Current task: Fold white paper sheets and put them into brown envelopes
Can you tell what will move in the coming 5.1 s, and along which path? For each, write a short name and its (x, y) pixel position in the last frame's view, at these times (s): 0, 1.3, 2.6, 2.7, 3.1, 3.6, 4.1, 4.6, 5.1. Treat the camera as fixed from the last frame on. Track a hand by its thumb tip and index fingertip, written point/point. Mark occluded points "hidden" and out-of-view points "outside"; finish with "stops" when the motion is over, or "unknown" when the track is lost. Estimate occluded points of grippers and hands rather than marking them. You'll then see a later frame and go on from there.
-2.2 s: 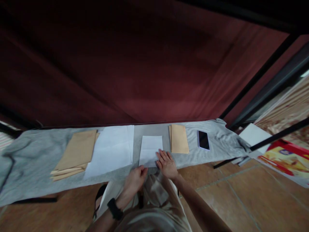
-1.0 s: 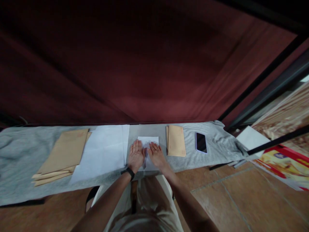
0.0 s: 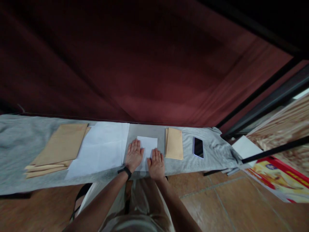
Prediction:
left hand: (142, 149)/(139, 142) (142, 146)/(141, 146) (131, 175)/(141, 165) (134, 179)/(142, 166) (153, 155)/(156, 149) (142, 153)/(143, 145) (131, 172)/(142, 163) (135, 173)/(143, 164) (134, 173)/(143, 164)
right hand: (149, 159)/(153, 151) (153, 157)/(156, 149) (154, 171)/(149, 164) (154, 172)/(148, 165) (153, 173)/(148, 165) (151, 174)/(148, 165) (153, 172)/(147, 165) (146, 159)/(144, 152) (148, 150)/(147, 144)

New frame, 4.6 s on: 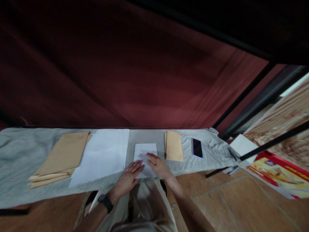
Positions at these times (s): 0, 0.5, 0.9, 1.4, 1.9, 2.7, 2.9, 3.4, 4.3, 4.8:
folded white paper sheet: (145, 160) (146, 160) (146, 158) (142, 152) (141, 156) (148, 150) (148, 154) (148, 165) (147, 162) (146, 158)
left hand: (137, 177)/(145, 167) (136, 178)/(145, 167) (136, 170)/(141, 165) (142, 164)/(141, 163) (138, 166)/(138, 163) (137, 164)/(139, 161) (130, 162)/(138, 152) (129, 180)/(141, 170) (146, 171)/(149, 165) (137, 172)/(142, 170)
right hand: (148, 162)/(145, 155) (148, 154)/(148, 148) (162, 167)/(156, 161) (154, 141)/(151, 141) (142, 162)/(140, 155) (154, 151)/(159, 139) (159, 151)/(162, 137) (154, 177)/(149, 169) (154, 175)/(150, 167) (155, 170)/(151, 167)

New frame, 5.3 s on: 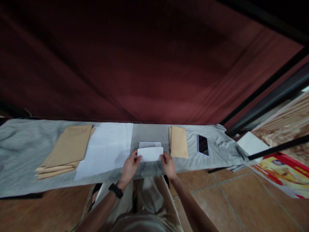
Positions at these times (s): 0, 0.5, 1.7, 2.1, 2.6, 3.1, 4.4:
left hand: (140, 156)/(140, 152) (140, 149)/(139, 143) (142, 149)/(142, 143) (148, 153)/(150, 146) (147, 155)/(150, 146) (147, 155)/(145, 145) (142, 150)/(141, 143)
right hand: (162, 156)/(160, 155) (161, 151)/(162, 145) (150, 156)/(153, 147) (151, 156)/(153, 147) (147, 151)/(147, 144) (150, 154)/(153, 146) (159, 158)/(154, 152)

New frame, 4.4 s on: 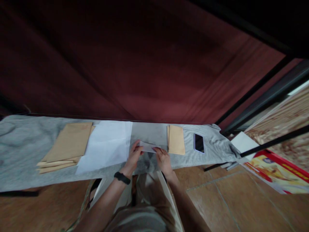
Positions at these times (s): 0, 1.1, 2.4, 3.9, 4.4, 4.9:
left hand: (141, 147)/(140, 141) (141, 150)/(140, 144) (148, 157)/(149, 147) (144, 153)/(145, 143) stops
right hand: (157, 154)/(152, 149) (159, 148)/(159, 148) (148, 151)/(147, 145) (145, 147)/(146, 141) (148, 149)/(149, 142) (152, 151)/(155, 143)

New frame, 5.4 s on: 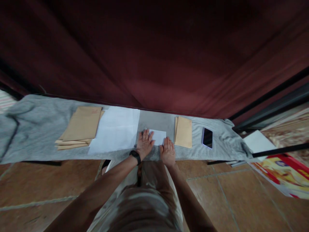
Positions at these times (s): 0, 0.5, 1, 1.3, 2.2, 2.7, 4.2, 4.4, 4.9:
left hand: (153, 141)/(153, 133) (153, 141)/(153, 132) (153, 141)/(152, 133) (162, 146)/(161, 138) (154, 149)/(155, 140) (155, 149)/(156, 139) stops
right hand: (162, 146)/(165, 139) (160, 147)/(163, 139) (159, 145)/(162, 138) (162, 146)/(162, 138) (157, 142)/(157, 136) (159, 139)/(162, 133) (159, 154)/(162, 145) (156, 152)/(157, 144) (161, 153)/(162, 145)

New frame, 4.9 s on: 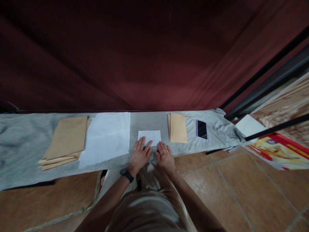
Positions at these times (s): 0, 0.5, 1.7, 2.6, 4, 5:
folded white paper sheet: (150, 139) (149, 139) (150, 139) (153, 131) (150, 139) (151, 139)
left hand: (150, 151)/(152, 141) (151, 151)/(151, 141) (151, 151)/(151, 142) (142, 140)/(138, 134) (152, 142)/(151, 134) (152, 143)/(150, 134)
right hand: (157, 153)/(158, 145) (154, 148)/(155, 140) unknown

